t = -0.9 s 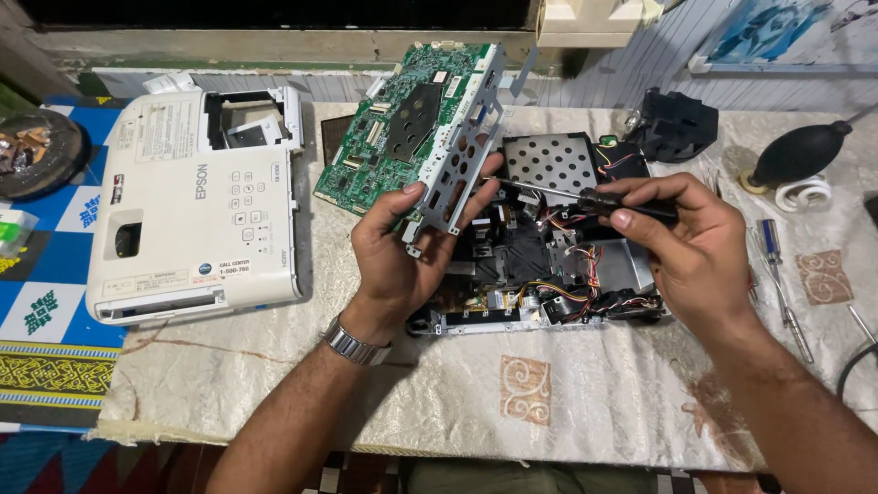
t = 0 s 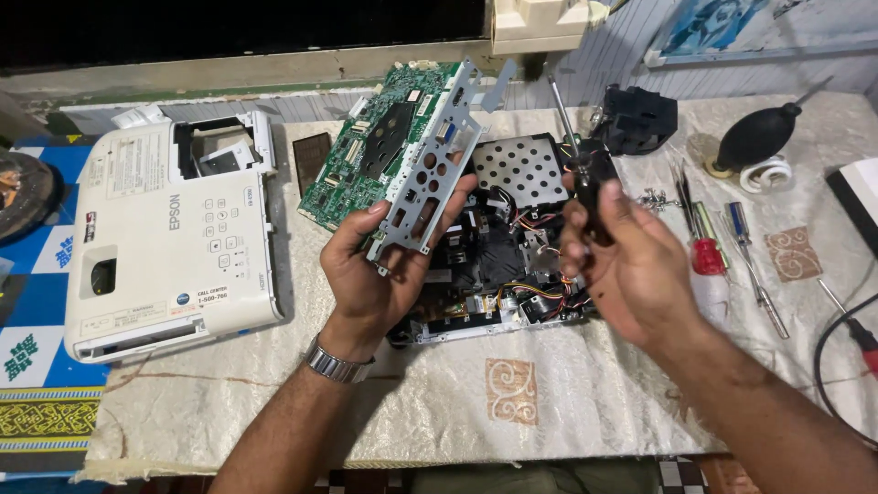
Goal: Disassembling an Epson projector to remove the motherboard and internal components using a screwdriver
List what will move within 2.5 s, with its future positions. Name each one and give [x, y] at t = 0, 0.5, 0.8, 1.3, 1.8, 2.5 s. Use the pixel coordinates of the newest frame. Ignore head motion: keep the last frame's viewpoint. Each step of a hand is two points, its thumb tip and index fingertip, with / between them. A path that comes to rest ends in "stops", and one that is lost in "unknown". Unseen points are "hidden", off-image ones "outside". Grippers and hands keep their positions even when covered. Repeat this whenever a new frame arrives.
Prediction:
green motherboard with metal port bracket: [398, 151] [416, 161] stops
black-handled screwdriver: [579, 165] [560, 163] [573, 167] [571, 169] [772, 120] [730, 141]
left hand: [385, 210]/[438, 167] [404, 217]/[467, 189] [409, 231]/[447, 191] [428, 262]/[409, 219] [410, 219]/[458, 180] [412, 219]/[454, 204]
right hand: [609, 189]/[569, 187] [494, 216]/[530, 219] [500, 209]/[532, 208] [489, 213]/[528, 206] [664, 169]/[710, 174] [690, 176]/[695, 179]

